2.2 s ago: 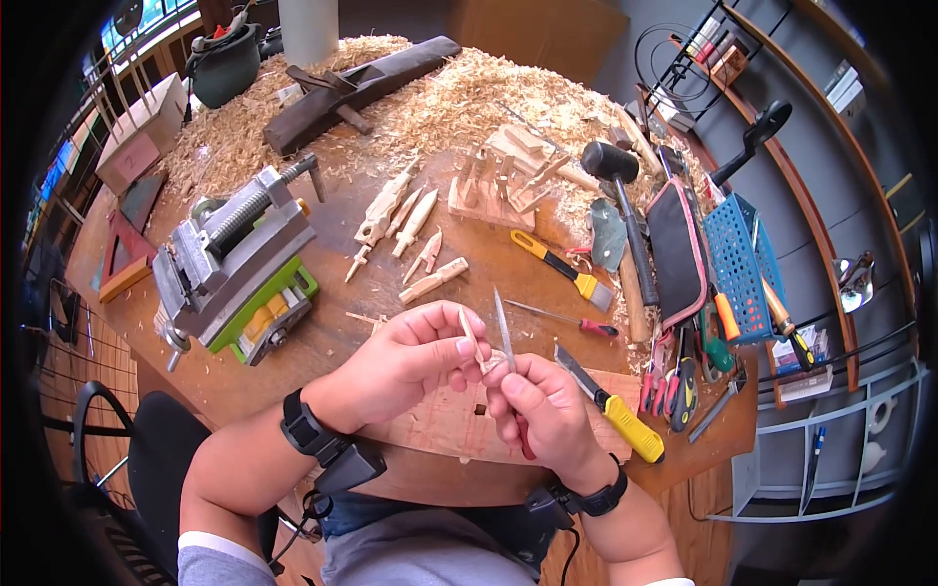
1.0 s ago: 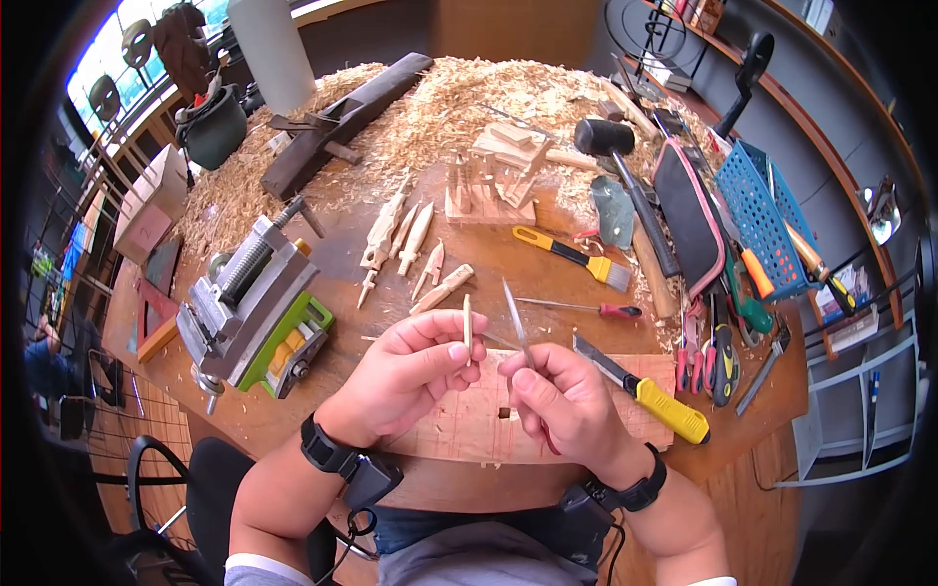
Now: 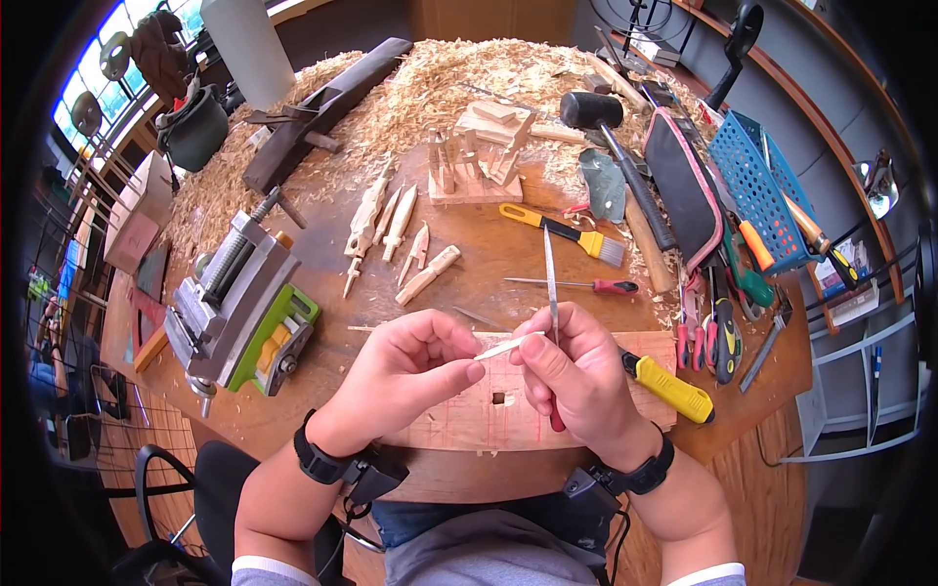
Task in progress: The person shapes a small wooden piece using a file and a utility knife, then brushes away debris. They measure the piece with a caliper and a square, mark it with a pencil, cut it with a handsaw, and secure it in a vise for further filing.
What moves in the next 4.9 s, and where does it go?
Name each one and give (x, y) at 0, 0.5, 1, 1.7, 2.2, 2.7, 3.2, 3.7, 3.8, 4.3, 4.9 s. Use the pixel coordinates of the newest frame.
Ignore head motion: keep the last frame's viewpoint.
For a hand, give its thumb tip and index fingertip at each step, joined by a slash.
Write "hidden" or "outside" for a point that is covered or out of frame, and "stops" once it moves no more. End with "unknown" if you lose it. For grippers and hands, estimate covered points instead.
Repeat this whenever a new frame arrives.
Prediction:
small pointed wooden stick: (500, 349) (459, 294) (443, 281) (500, 345) (497, 343) (486, 350) (486, 359) (460, 337) (461, 339) (478, 347) (458, 332)
flat needle file with red handle: (555, 322) (545, 326) (539, 333) (547, 329) (558, 323) (542, 330) (531, 333) (537, 331) (535, 331) (531, 327) (501, 350)
left hand: (475, 369)/(475, 350) (438, 317)/(442, 323) (419, 300)/(429, 316) (467, 353)/(467, 362) (463, 349)/(462, 336) (468, 360)/(460, 343) (467, 360)/(468, 346) (456, 345)/(450, 326) (456, 345)/(447, 327) (475, 364)/(484, 336) (454, 342)/(467, 322)
right hand: (528, 334)/(527, 334) (527, 341)/(514, 339) (519, 349)/(508, 346) (517, 358)/(512, 340) (527, 340)/(525, 334) (511, 357)/(511, 346) (501, 376)/(507, 360) (504, 371)/(507, 355) (503, 371)/(505, 356) (527, 352)/(506, 326) (506, 367)/(485, 324)

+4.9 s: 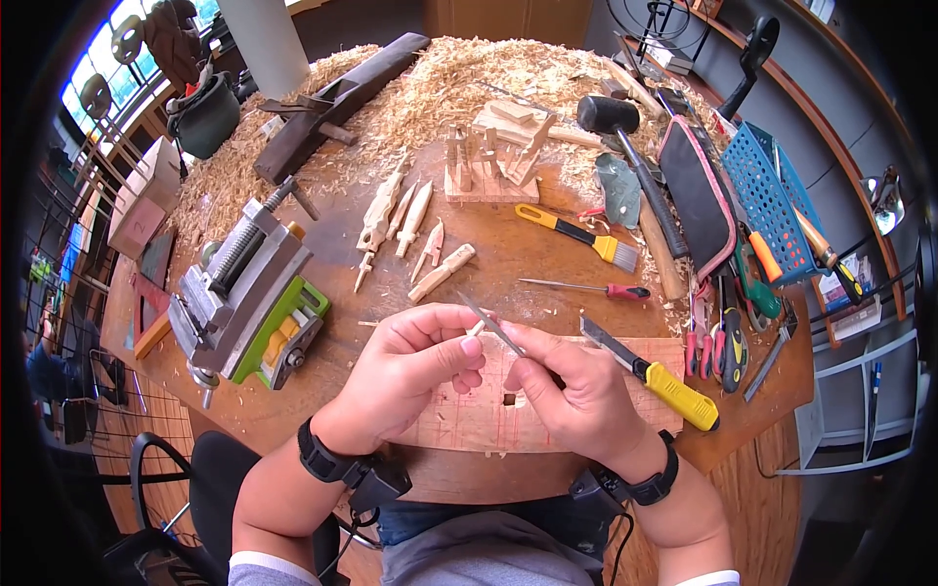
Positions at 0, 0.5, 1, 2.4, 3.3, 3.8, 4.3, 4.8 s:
small pointed wooden stick: (475, 331) (495, 348) (478, 337) (475, 328) (474, 324) (483, 324) (488, 333) (478, 324)
flat needle file with red handle: (517, 352) (532, 335) (518, 354) (519, 353) (520, 355) (526, 346) (522, 349) (522, 353)
left hand: (470, 342)/(483, 321) (490, 363)/(502, 340) (468, 343)/(480, 329) (461, 330)/(483, 321) (463, 326)/(484, 318) (467, 328)/(492, 317) (472, 334)/(498, 329) (464, 327)/(488, 317)
right hand: (521, 368)/(503, 324) (533, 352)/(520, 314) (520, 366)/(503, 334) (522, 366)/(506, 335) (522, 364)/(508, 343) (528, 358)/(518, 336) (524, 358)/(513, 340) (523, 362)/(513, 348)

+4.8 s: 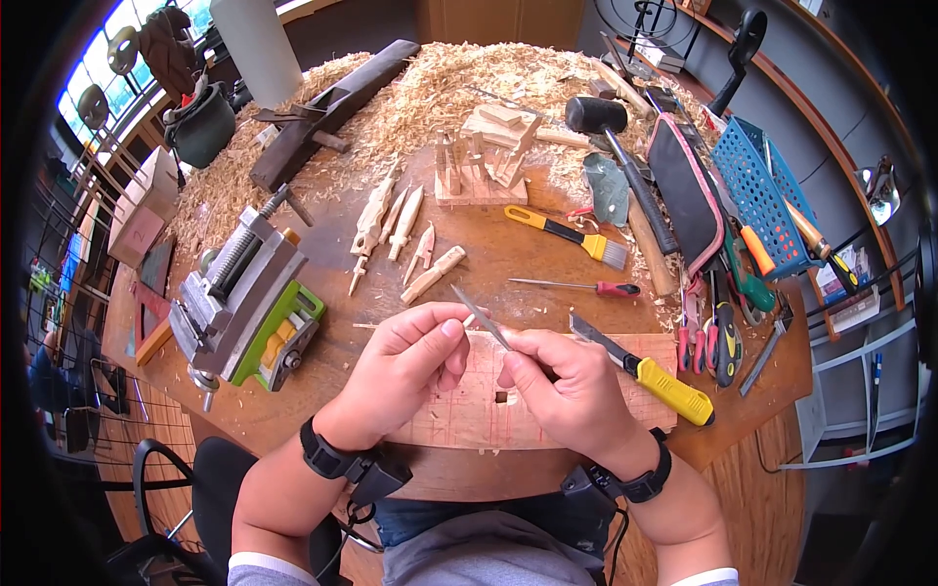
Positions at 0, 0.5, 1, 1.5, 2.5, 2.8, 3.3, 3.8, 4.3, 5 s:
left hand: (453, 325)/(476, 316) (461, 328)/(486, 321) (454, 328)/(478, 323) (457, 326)/(478, 320) (467, 334)/(488, 330) (455, 323)/(478, 317) (445, 316)/(467, 312) (461, 327)/(487, 320) (452, 320)/(473, 316) (457, 327)/(477, 317)

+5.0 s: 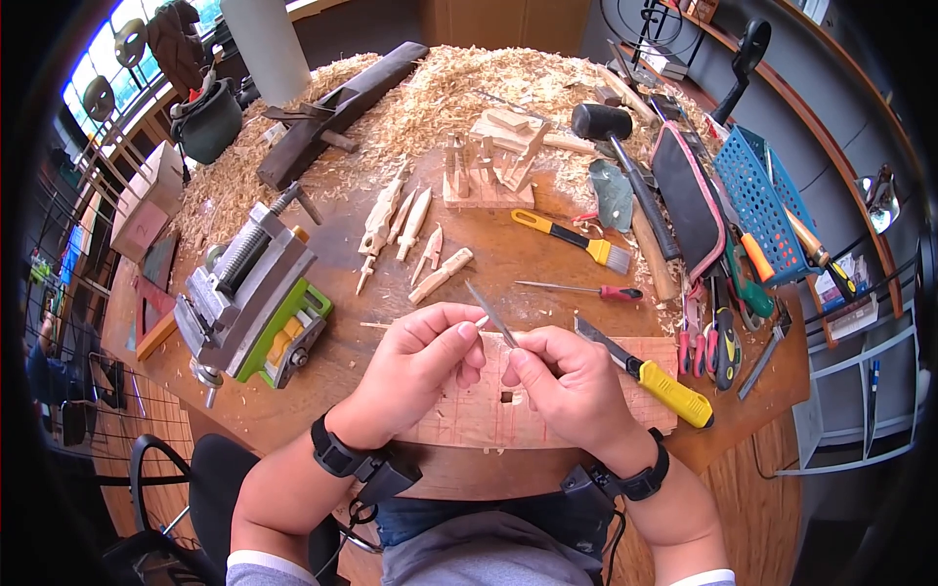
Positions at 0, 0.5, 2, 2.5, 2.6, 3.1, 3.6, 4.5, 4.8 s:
left hand: (467, 327)/(486, 318) (461, 323)/(474, 318) (466, 329)/(475, 317) (472, 335)/(481, 326) (463, 327)/(473, 318) (472, 334)/(488, 331) (457, 318)/(480, 318) (450, 311)/(473, 312) (450, 311)/(473, 313)

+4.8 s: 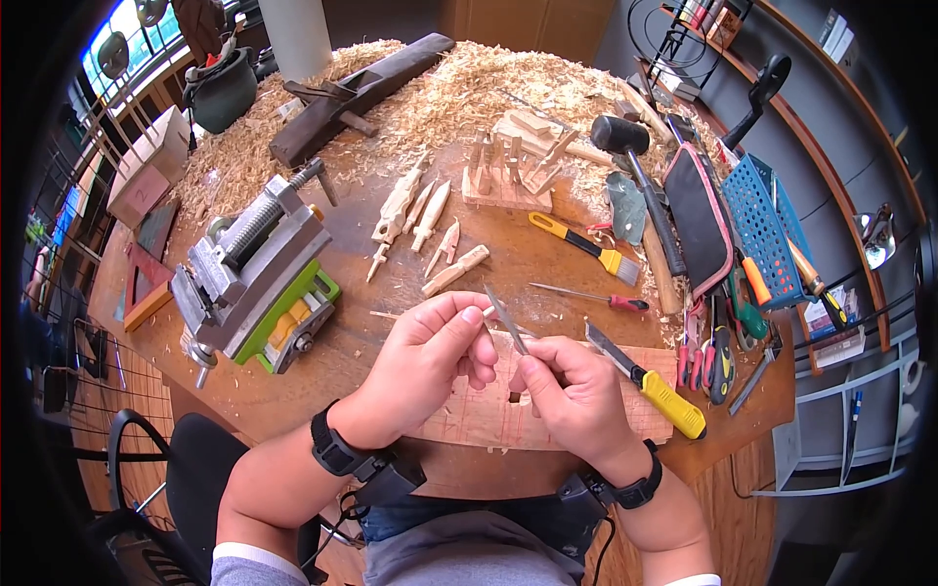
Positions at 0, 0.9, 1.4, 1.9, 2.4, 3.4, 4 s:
small pointed wooden stick: (487, 312) (493, 316) (493, 311) (495, 319) (504, 327) (498, 316) (500, 316)
flat needle file with red handle: (525, 353) (527, 349) (533, 340) (534, 339) (535, 332) (529, 347) (545, 334)
left hand: (472, 307)/(494, 311) (478, 310)/(501, 311) (475, 307)/(501, 310) (482, 313)/(507, 316) (491, 320)/(510, 319) (483, 312)/(502, 310) (483, 318)/(504, 313)
right hand: (524, 364)/(515, 356) (525, 360)/(517, 353) (532, 350)/(523, 343) (531, 349)/(524, 342) (531, 345)/(523, 338) (527, 356)/(520, 349) (543, 346)/(532, 330)

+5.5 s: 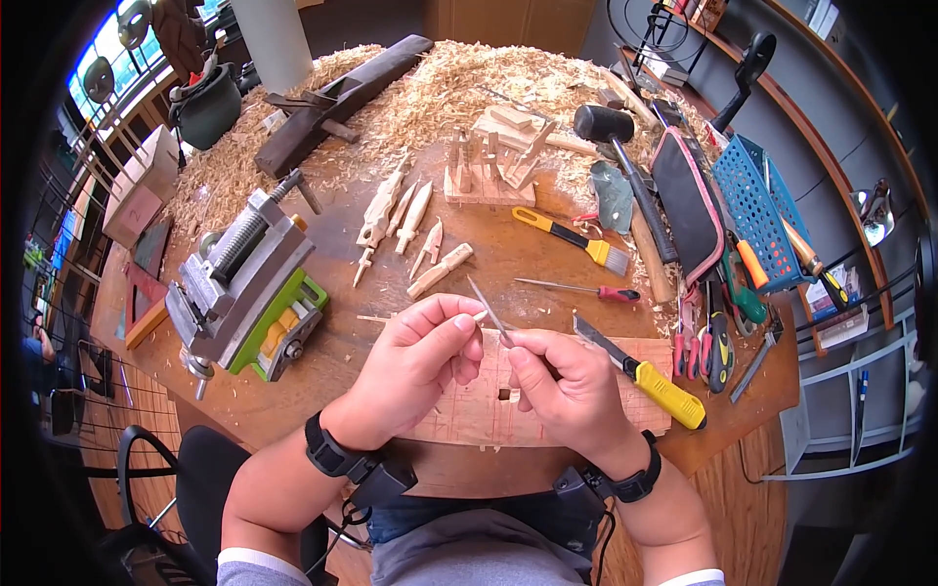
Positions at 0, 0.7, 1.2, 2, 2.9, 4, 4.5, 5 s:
flat needle file with red handle: (511, 344) (506, 343) (509, 348) (518, 337) (502, 341) (500, 327) (504, 343) (523, 325)
right hand: (513, 356)/(505, 341) (508, 355)/(500, 339) (512, 359)/(504, 341) (518, 349)/(511, 342) (506, 350)/(498, 338) (502, 342)/(495, 333) (505, 353)/(499, 348) (523, 336)/(514, 328)

